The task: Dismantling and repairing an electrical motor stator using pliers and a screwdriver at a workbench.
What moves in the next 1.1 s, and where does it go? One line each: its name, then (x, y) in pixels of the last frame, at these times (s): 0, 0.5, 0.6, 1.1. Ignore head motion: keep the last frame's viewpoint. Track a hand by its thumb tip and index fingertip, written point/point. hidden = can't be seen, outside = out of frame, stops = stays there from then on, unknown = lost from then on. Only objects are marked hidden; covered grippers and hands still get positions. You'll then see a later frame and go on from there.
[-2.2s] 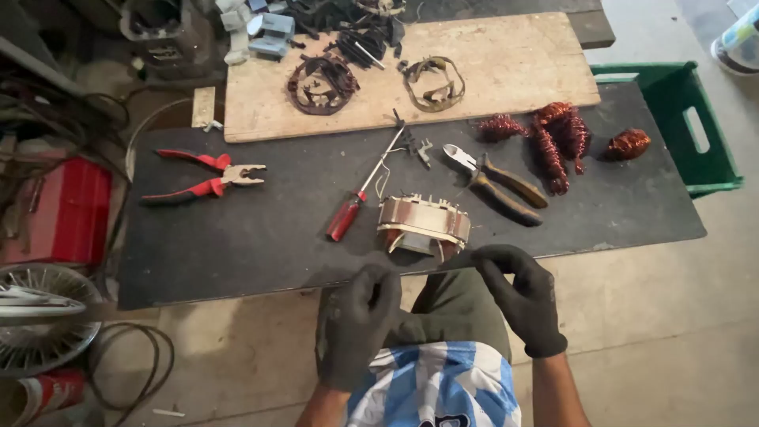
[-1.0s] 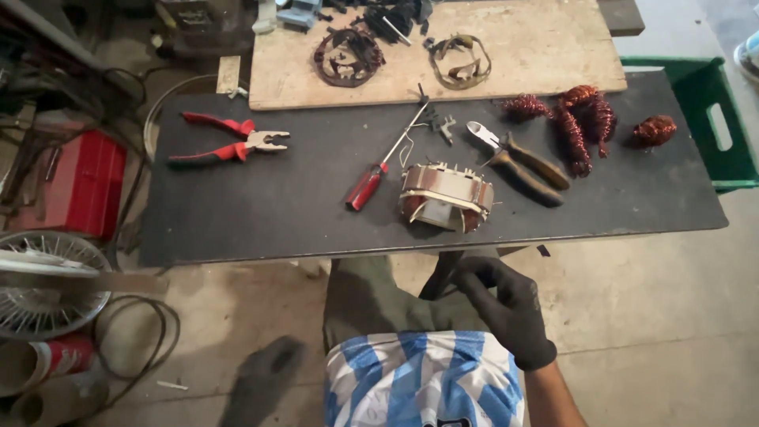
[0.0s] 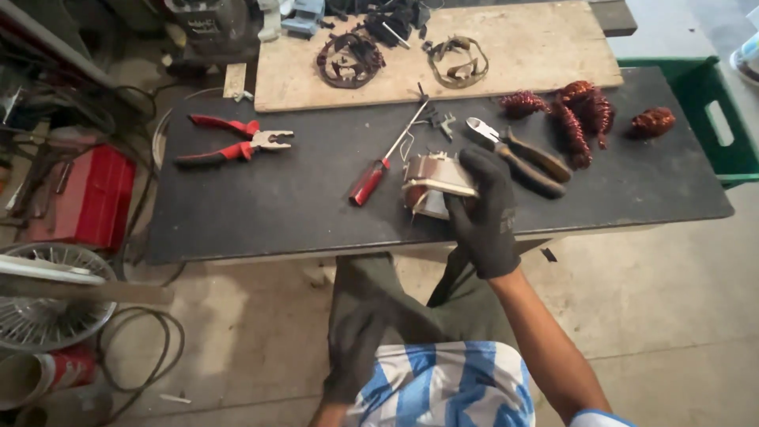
left hand: (382, 313)/(386, 308) (301, 392)/(299, 384) (297, 369)/(303, 361) (330, 222)/(324, 214)
right hand: (454, 192)/(465, 157) (455, 171)/(453, 145) (457, 179)/(458, 153) (544, 167)/(575, 119)

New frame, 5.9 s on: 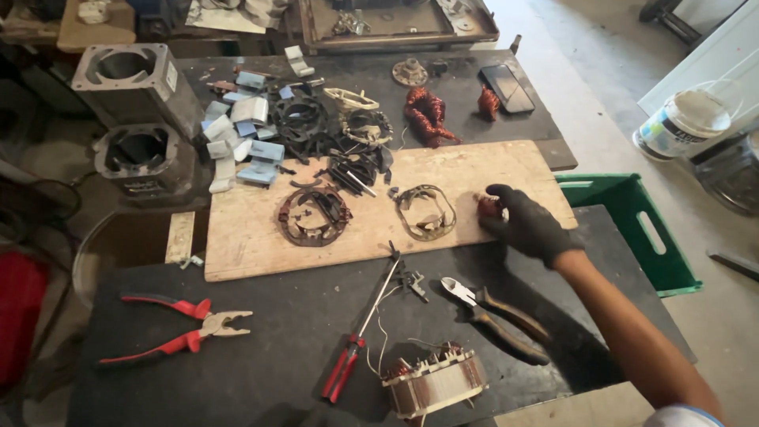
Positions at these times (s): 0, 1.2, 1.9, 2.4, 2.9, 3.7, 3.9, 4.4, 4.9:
red-handled screwdriver: (358, 338) (358, 338) (358, 338) (358, 338) (347, 322) (255, 359) (246, 354) (297, 341) (297, 341)
diagonal cutters with brown handles: (492, 316) (492, 316) (492, 316) (492, 316) (485, 300) (489, 293) (490, 292) (493, 288) (517, 290)
round copper wire bundle: (490, 209) (430, 103) (436, 104) (436, 104) (436, 104) (436, 104) (436, 104) (436, 104) hidden
right hand: (481, 218)/(486, 189) (402, 110)/(414, 94) (411, 185)/(406, 153) (359, 169)/(353, 131) (484, 312)/(461, 275) (366, 227)/(350, 214) (348, 254)/(323, 219) (501, 314)/(493, 281) outside

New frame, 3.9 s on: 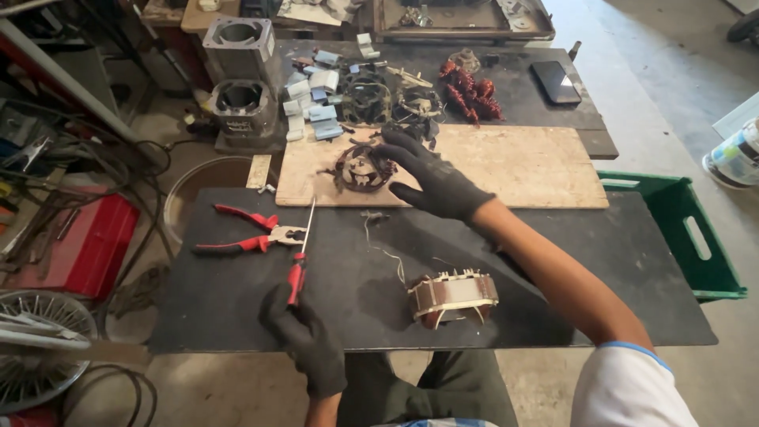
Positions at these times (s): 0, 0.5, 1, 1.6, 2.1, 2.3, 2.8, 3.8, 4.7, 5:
red-handled screwdriver: (301, 255) (341, 253) stops
diagonal cutters with brown handles: (513, 248) (515, 245) (537, 246) stops
thin copper wire strand: hidden hidden (446, 352) (462, 389) (473, 414) (458, 419) (439, 342) (446, 412) (471, 407) hidden
left hand: (298, 298)/(285, 286) (340, 304)/(336, 295) (468, 413)/(463, 423) outside (424, 395)/(422, 380) (438, 394)/(435, 360) (445, 411)/(451, 373) (411, 382)/(404, 350) (417, 390)/(426, 373) (409, 382)/(407, 347)
right hand: (392, 187)/(376, 151) (519, 263)/(517, 241) (464, 361)/(450, 354) (447, 319)/(446, 323) outside outside (433, 361)/(428, 342) outside (457, 312)/(460, 338) (455, 382)/(463, 386)

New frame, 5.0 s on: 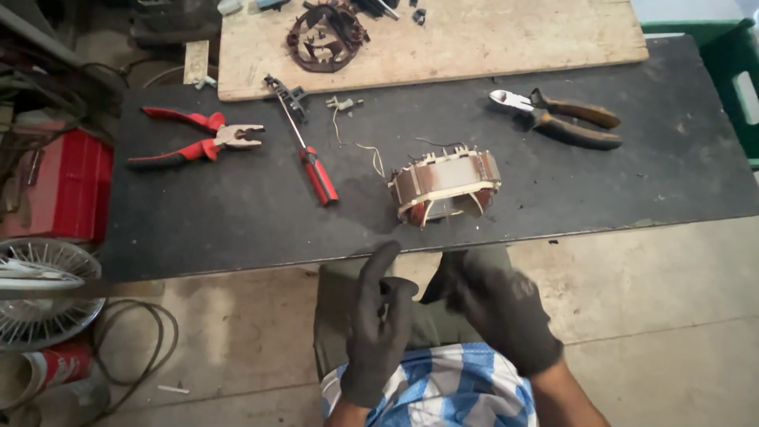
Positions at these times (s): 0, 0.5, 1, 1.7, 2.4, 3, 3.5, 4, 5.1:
thin copper wire strand: hidden hidden hidden hidden (457, 226) hidden hidden (468, 248) hidden
left hand: (400, 288)/(397, 251) (432, 272)/(423, 234) (435, 277)/(427, 237) (428, 306)/(437, 294) (411, 292)/(413, 275) (413, 282)/(418, 261) (392, 287)/(401, 273) (419, 266)/(409, 230) (459, 281)/(449, 230)
right hand: (456, 283)/(465, 287) (481, 253)/(482, 220) (478, 378)/(466, 346) (425, 249)/(417, 237) (458, 237)/(451, 226) (448, 213)/(443, 242) (463, 247)/(467, 208) (479, 291)/(469, 254) (458, 235)/(457, 210)

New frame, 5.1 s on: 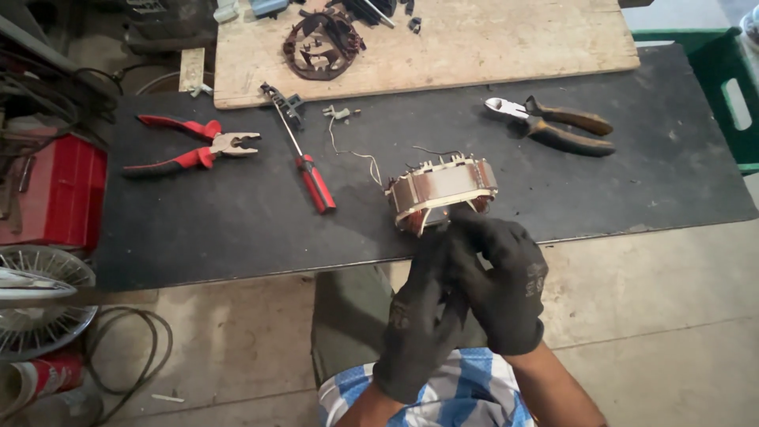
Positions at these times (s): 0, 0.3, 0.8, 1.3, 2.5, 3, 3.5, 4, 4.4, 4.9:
thin copper wire strand: hidden hidden (436, 292) hidden hidden hidden hidden hidden hidden (437, 318)
left hand: (460, 286)/(450, 235) (416, 277)/(420, 257) (419, 266)/(405, 231) (422, 263)/(414, 233) (426, 256)/(427, 259) (443, 224)/(447, 232) (456, 264)/(458, 257) (438, 278)/(450, 269) (410, 271)/(409, 259) (427, 254)/(418, 237)
right hand: (459, 240)/(458, 215) (438, 222)/(440, 214) (472, 285)/(467, 258) (447, 269)/(425, 246) (470, 280)/(443, 279) (478, 278)/(456, 283) (453, 242)/(445, 220) (450, 231)/(450, 227) (454, 232)/(450, 204) (467, 278)/(462, 244)

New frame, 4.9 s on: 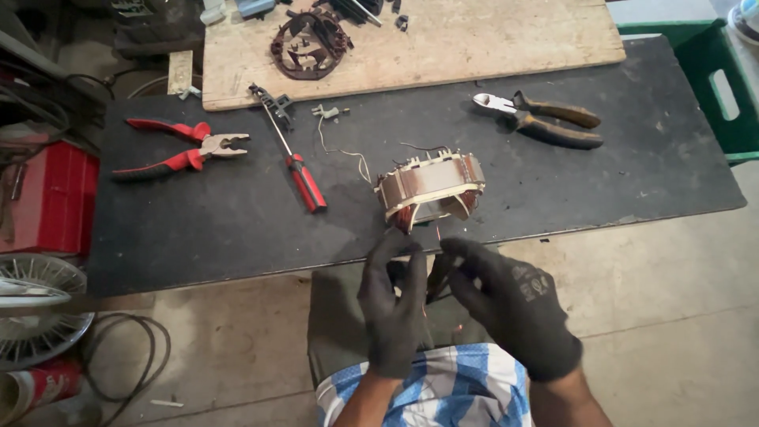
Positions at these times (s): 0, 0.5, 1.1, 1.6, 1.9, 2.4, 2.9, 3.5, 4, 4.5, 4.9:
thin copper wire strand: (427, 318) (432, 272) (386, 332) (371, 343) (348, 362) (435, 323) (435, 269) hidden hidden (278, 312) (328, 327)
left hand: (415, 255)/(407, 238) (401, 246)/(398, 236) (427, 250)/(426, 227) (427, 276)/(429, 255) (394, 276)/(404, 259) (390, 273)/(403, 256) (424, 295)/(416, 254) (250, 326)/(258, 317) unknown
right hand: (455, 277)/(449, 244) (460, 296)/(442, 252) (431, 254)/(433, 223) (431, 225)/(439, 208) (434, 225)/(431, 206) (423, 252)/(415, 222) (426, 366)/(406, 344) (572, 388)/(562, 367) (611, 379)/(584, 384) (601, 348)/(586, 345) (636, 323)/(619, 319)

